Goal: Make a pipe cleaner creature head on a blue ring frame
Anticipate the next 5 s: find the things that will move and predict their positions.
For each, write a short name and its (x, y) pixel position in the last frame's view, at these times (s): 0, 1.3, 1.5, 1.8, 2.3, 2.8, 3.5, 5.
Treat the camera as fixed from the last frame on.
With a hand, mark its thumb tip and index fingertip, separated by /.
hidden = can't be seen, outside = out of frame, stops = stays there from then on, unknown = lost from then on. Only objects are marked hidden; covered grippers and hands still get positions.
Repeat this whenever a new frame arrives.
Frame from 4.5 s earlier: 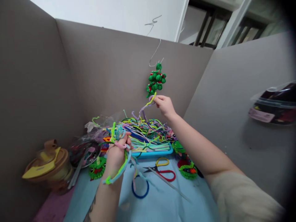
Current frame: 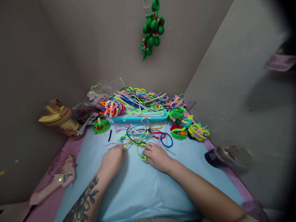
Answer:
bunch of colorful pipe cleaners: (134, 137) (134, 143) (137, 146) stops
pink pipe cleaner: (126, 143) (105, 126) (86, 112) (119, 136) (143, 141) (141, 137) (144, 134) (131, 136)
left hand: (123, 152)/(121, 152) (81, 127)/(82, 123) (47, 131)/(52, 130) (107, 135)/(108, 134) (130, 141)/(130, 142) (119, 135)/(118, 137) (119, 135)/(118, 137) (101, 132)/(98, 137)
right hand: (145, 156)/(144, 157) (155, 157)/(143, 159) (153, 155)/(144, 157) (145, 152)/(142, 143) (161, 137)/(158, 141) (172, 128)/(172, 132) (180, 125)/(181, 128) (166, 135)/(166, 139)

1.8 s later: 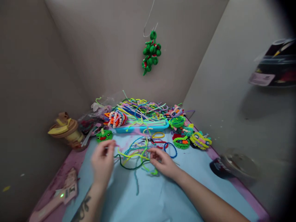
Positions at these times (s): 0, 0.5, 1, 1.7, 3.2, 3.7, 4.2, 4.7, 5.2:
pink pipe cleaner: (124, 147) (147, 151) (145, 147) (148, 144) (136, 147) (131, 150) (139, 147) (117, 183) (112, 182)
left hand: (113, 146)/(114, 145) (134, 151)/(134, 153) (124, 146)/(123, 147) (124, 146)/(123, 148) (107, 143)/(104, 148) (96, 145)/(92, 146) (104, 144)/(99, 146) (102, 148)/(100, 141) (109, 149)/(110, 145)
right hand: (150, 163)/(146, 153) (165, 147)/(162, 151) (175, 137)/(175, 141) (182, 134)/(184, 137) (169, 144)/(169, 149) (165, 152)/(168, 156) (174, 143)/(176, 149) (166, 147)/(162, 154) (149, 131)/(150, 133)

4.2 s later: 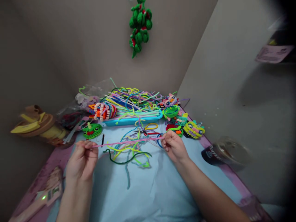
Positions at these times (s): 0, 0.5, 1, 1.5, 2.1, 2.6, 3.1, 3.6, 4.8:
pink pipe cleaner: (127, 142) (102, 182) (96, 183) (100, 179) (132, 157) (104, 162) (91, 158) (91, 161) hidden
purple pipe cleaner: hidden (141, 130) (137, 127) (148, 107) (134, 107) (131, 114) (130, 115) (131, 111) (136, 118)
left hand: (86, 142)/(79, 144) (84, 146)/(80, 138) (92, 146)/(92, 143) (103, 145)/(104, 145) (127, 113)/(127, 112) (118, 117)/(120, 116) (103, 114)/(105, 114) (102, 114)/(103, 114) (129, 119)/(131, 116)
right hand: (165, 136)/(167, 141) (157, 140)/(153, 146) (140, 123)/(141, 125) (152, 110)/(153, 113) (142, 117)/(145, 122) (146, 115)/(147, 118) (157, 111)/(157, 114) (160, 107)/(166, 111) (137, 122)/(137, 124)

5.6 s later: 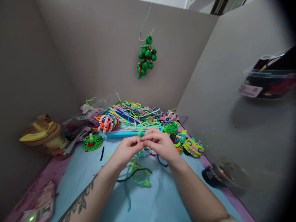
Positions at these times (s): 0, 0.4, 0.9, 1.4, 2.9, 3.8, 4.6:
pink pipe cleaner: hidden (153, 132) (152, 130) (151, 127) (143, 125) (137, 132) (140, 137)
purple pipe cleaner: (152, 131) (157, 129) (159, 127) (156, 125) (146, 124) (139, 132) (141, 136)
left hand: (146, 144)/(142, 150) (139, 137)/(136, 146) (131, 139)/(132, 141) (127, 134)/(124, 140) (112, 123)/(112, 125) (109, 128)/(105, 127) (115, 126)/(112, 127)
right hand: (144, 142)/(141, 140) (175, 121)/(173, 125) (186, 116)/(186, 119) (181, 116)/(183, 120) (169, 119)/(171, 122) (161, 124)/(167, 128) (163, 121)/(167, 127)

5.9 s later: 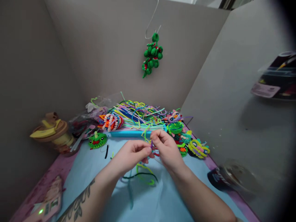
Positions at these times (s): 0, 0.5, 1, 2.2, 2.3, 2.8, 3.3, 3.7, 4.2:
pink pipe cleaner: (152, 147) (119, 151) (75, 156) (143, 134) (143, 135) (147, 140) (148, 139) (154, 132) (153, 131)
purple pipe cleaner: (152, 145) (115, 132) (67, 115) (144, 132) (144, 133) (148, 138) (149, 138) (156, 130) (156, 129)
yellow pipe cleaner: (141, 166) (141, 166) (128, 145) (143, 157) (146, 159) (142, 153) (147, 141) (155, 133) (155, 132)
right hand: (153, 135)/(152, 139) (139, 144)/(136, 144) (136, 151)/(135, 154) (148, 137)/(148, 138) (148, 138)/(148, 141) (150, 138)/(147, 133) (152, 134)/(150, 136) (168, 121)/(168, 123) (179, 117)/(184, 122)

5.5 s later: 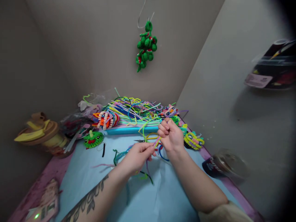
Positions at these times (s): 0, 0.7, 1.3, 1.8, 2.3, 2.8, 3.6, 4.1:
pink pipe cleaner: (156, 143) (160, 133) (142, 139) (148, 127) (133, 133) (128, 128) (121, 126) (117, 128)
purple pipe cleaner: (155, 146) (161, 131) (152, 129) (145, 127) (130, 131) (126, 129) (118, 124) (113, 126)
yellow pipe cleaner: (157, 146) (160, 134) (141, 139) (149, 129) (141, 135) (126, 128) (124, 128) (120, 130)
left hand: (158, 148)/(158, 156) (148, 143)/(147, 148) (141, 140)/(142, 144) (134, 149)/(138, 143) (144, 137)/(144, 135) (109, 121)/(108, 121) (97, 120)/(97, 119) (92, 120)/(91, 118)
right hand: (166, 118)/(170, 123) (185, 112)/(187, 115) (145, 140)/(141, 139) (157, 130)/(153, 129) (147, 140)/(142, 137) (144, 135)/(140, 132) (147, 131)/(147, 136) (142, 137)/(144, 142)

